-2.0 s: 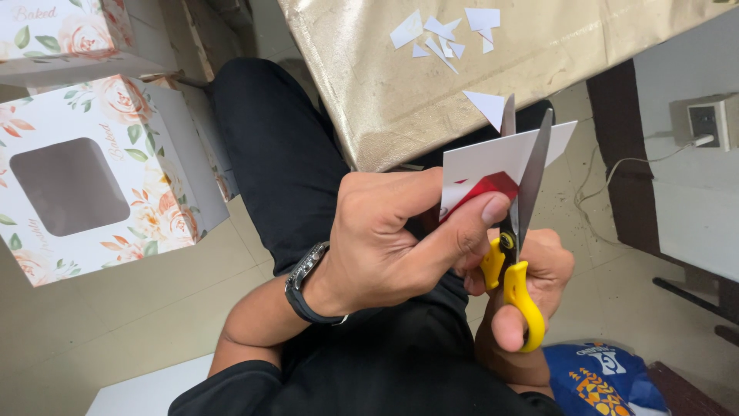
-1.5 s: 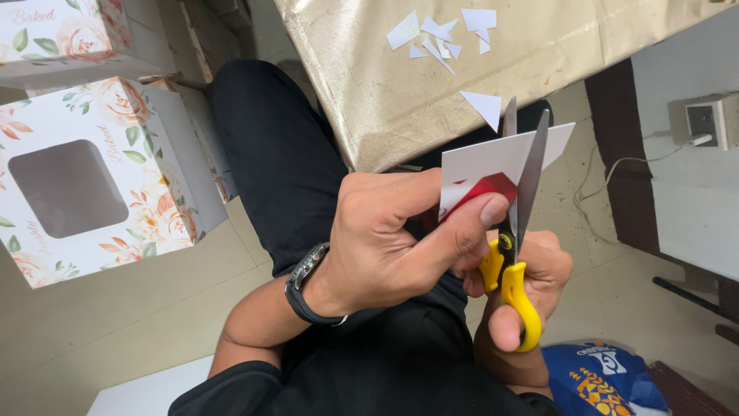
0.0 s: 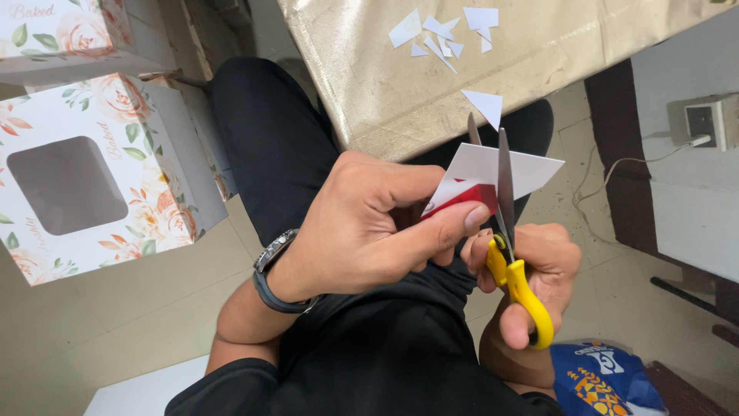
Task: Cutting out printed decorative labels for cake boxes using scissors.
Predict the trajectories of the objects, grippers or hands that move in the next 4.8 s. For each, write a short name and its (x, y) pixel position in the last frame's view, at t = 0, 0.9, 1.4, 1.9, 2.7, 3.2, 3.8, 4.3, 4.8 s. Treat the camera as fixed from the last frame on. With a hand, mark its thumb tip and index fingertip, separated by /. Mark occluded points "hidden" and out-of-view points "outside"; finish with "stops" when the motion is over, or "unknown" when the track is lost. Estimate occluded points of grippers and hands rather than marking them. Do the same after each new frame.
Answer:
yellow-handled scissors: (505, 245) (499, 243) (494, 237) (482, 220) (478, 191) (487, 208) (495, 213) stops
red brick paper label: (483, 185) (485, 185) (481, 183) (466, 164) (431, 101) (453, 132) (463, 142) (468, 150) (470, 152)
left hand: (475, 214)/(463, 234) (466, 194)/(456, 194) (462, 189)/(457, 184) (451, 165)/(444, 167) (430, 115)/(431, 109) (459, 149)/(446, 154) (474, 156)/(454, 161) (477, 162)/(458, 167) (480, 165)/(467, 170)
right hand: (522, 347)/(479, 259) (515, 343)/(472, 255) (508, 335)/(469, 256) (480, 306)/(463, 253) (496, 293)/(456, 214) (504, 311)/(462, 226) (515, 322)/(465, 230) (520, 327)/(466, 231) (524, 326)/(460, 228)

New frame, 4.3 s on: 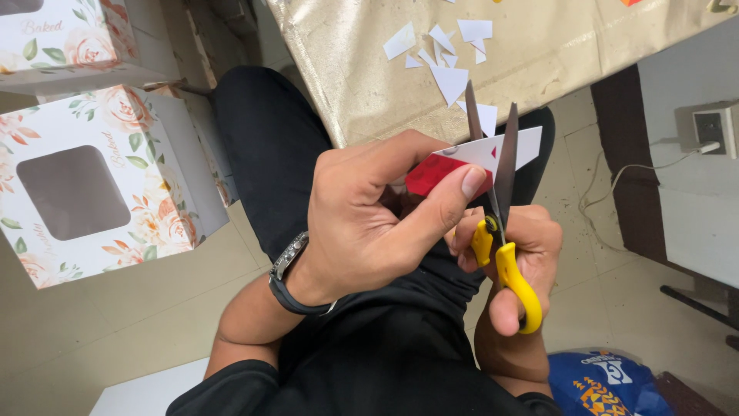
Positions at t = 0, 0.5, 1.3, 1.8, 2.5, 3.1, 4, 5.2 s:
yellow-handled scissors: (494, 226) (492, 226) (488, 225) (483, 223) (453, 155) (440, 182) (475, 214) (485, 234)
red brick paper label: (462, 165) (464, 167) (457, 169) (454, 170) (388, 97) (389, 86) (446, 138) (457, 173)
left hand: (470, 177)/(453, 180) (473, 179)/(462, 184) (468, 182)/(460, 194) (461, 182)/(457, 174) (408, 99)/(408, 101) (406, 84)/(398, 98) (447, 144)/(431, 185) (467, 193)/(455, 225)
right hand: (514, 334)/(464, 240) (519, 334)/(459, 237) (509, 333)/(458, 242) (498, 327)/(456, 247) (449, 213)/(437, 200) (444, 237)/(423, 212) (486, 304)/(448, 227) (510, 330)/(458, 244)

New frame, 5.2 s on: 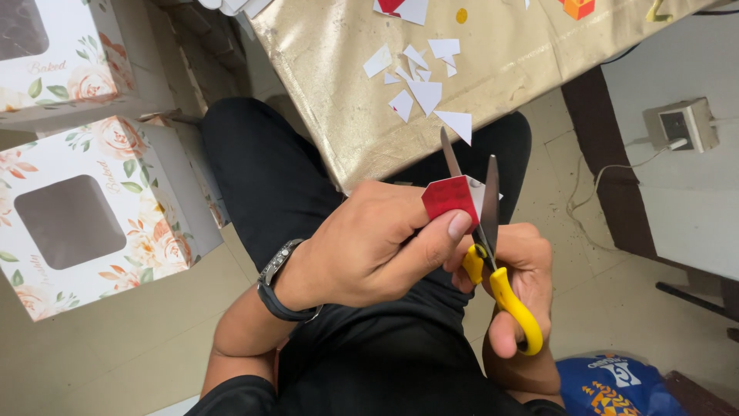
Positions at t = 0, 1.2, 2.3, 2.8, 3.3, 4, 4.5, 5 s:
yellow-handled scissors: (484, 254) (488, 252) (484, 252) (485, 250) (483, 248) (481, 248) (478, 242) (500, 180)
red brick paper label: (453, 201) (451, 197) (457, 205) (458, 206) (457, 210) (453, 209) (452, 204) (430, 158)
left hand: (463, 221)/(454, 251) (464, 222)/(451, 259) (452, 211)/(450, 197) (453, 209)/(449, 199) (454, 211)/(454, 204) (449, 212)/(446, 207) (448, 204)/(445, 201) (425, 161)/(440, 179)
right hand: (518, 353)/(458, 264) (519, 349)/(464, 265) (513, 347)/(456, 264) (513, 351)/(460, 268) (505, 345)/(455, 262) (494, 343)/(459, 270) (486, 337)/(459, 264) (474, 241)/(459, 210)

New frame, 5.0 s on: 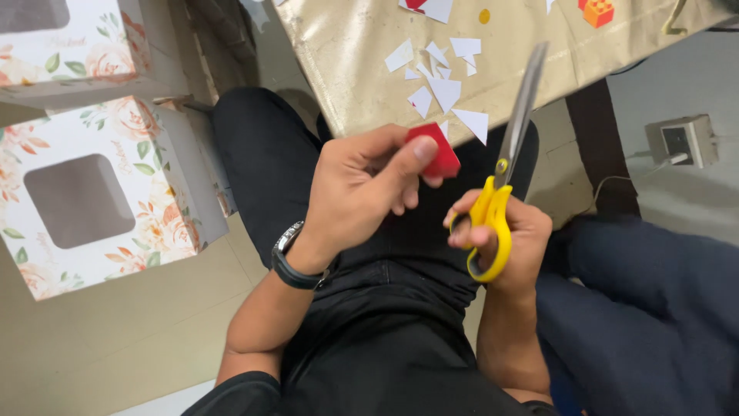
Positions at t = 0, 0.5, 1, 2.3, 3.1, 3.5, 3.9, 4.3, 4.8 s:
yellow-handled scissors: (502, 173) (524, 152) (527, 133) (546, 118) (580, 223) (536, 205) (541, 195) (537, 191) (531, 189)
red brick paper label: (434, 150) (432, 189) (424, 191) (432, 176) (440, 170) (530, 157) outside outside (611, 31)
left hand: (430, 152)/(444, 170) (455, 191)/(459, 183) (432, 187)/(430, 185) (440, 189)/(451, 129) (452, 179)/(466, 107) (567, 153)/(625, 64) outside outside (614, 33)/outside
right hand: (476, 231)/(463, 204) (460, 193)/(475, 161) (468, 191)/(474, 164) (471, 174)/(487, 143) (512, 214)/(532, 198) (494, 204)/(514, 198) (508, 196)/(536, 190) (508, 190)/(536, 183) (504, 188)/(531, 183)

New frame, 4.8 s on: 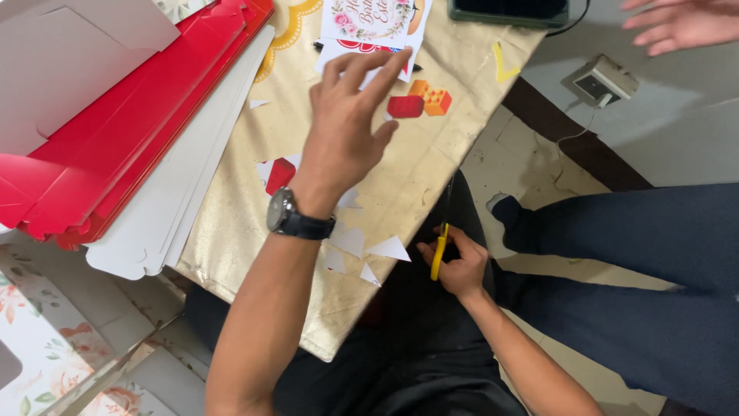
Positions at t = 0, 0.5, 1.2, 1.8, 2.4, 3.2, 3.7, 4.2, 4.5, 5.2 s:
yellow-handled scissors: (443, 235) (443, 238) (445, 234) (468, 228) (377, 75) (268, 133) (306, 116) (346, 98) (350, 85) (575, 48)
red brick label on white square: (278, 173) (278, 173) (290, 145) (291, 126) (373, 115) (245, 157) (282, 128) (321, 99) (327, 92) (571, 52)
black power cord: (576, 22) (576, 22) (576, 22) (576, 22) (576, 22) (576, 22) (576, 22) (646, 92) outside outside
left hand: (395, 131)/(409, 48) (306, 90)/(302, 67) (282, 140)/(257, 119) (287, 142)/(273, 119) (388, 135)/(387, 130) (270, 170)/(256, 175) unknown
right hand: (422, 245)/(440, 229) (420, 248)/(440, 232) (425, 248)/(447, 230) (439, 248)/(452, 227) (386, 164)/(417, 101) (502, 109)/(529, 92) (449, 182)/(442, 180) (445, 106)/(443, 109) (521, 117)/(508, 135) outside

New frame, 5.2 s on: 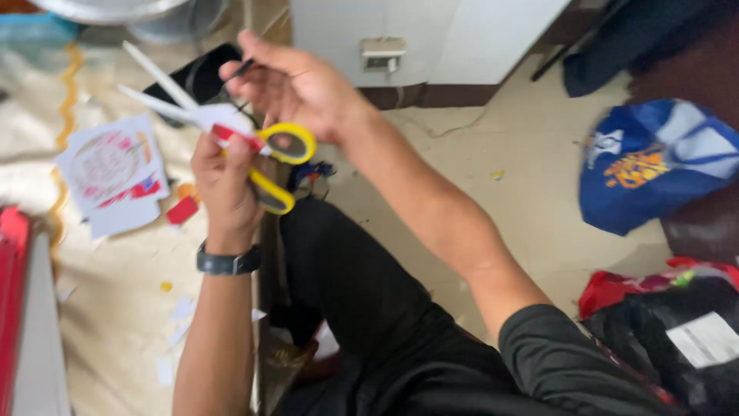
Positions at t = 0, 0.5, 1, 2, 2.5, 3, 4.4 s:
yellow-handled scissors: (219, 129) (242, 141) (253, 147) (129, 161) (136, 162) (194, 151) (218, 183)
red brick label on white square: (229, 127) (245, 122) (206, 102) (121, 129) (86, 140) (167, 129) (203, 180)
black power cord: (240, 72) (271, 77) (296, 126) (305, 199) (342, 218) (332, 193) (311, 212)
left hand: (236, 138)/(241, 131) (251, 135)/(261, 122) (215, 121)/(234, 126) (96, 156)/(128, 158) (97, 150)/(119, 151) (174, 138)/(184, 138) (210, 187)/(223, 195)
right hand: (257, 33)/(241, 62) (298, 43)/(283, 63) (329, 174)/(291, 228) (550, 223)/(550, 226) (636, 278)/(639, 270) (568, 150)/(565, 155) (405, 83)/(408, 84)

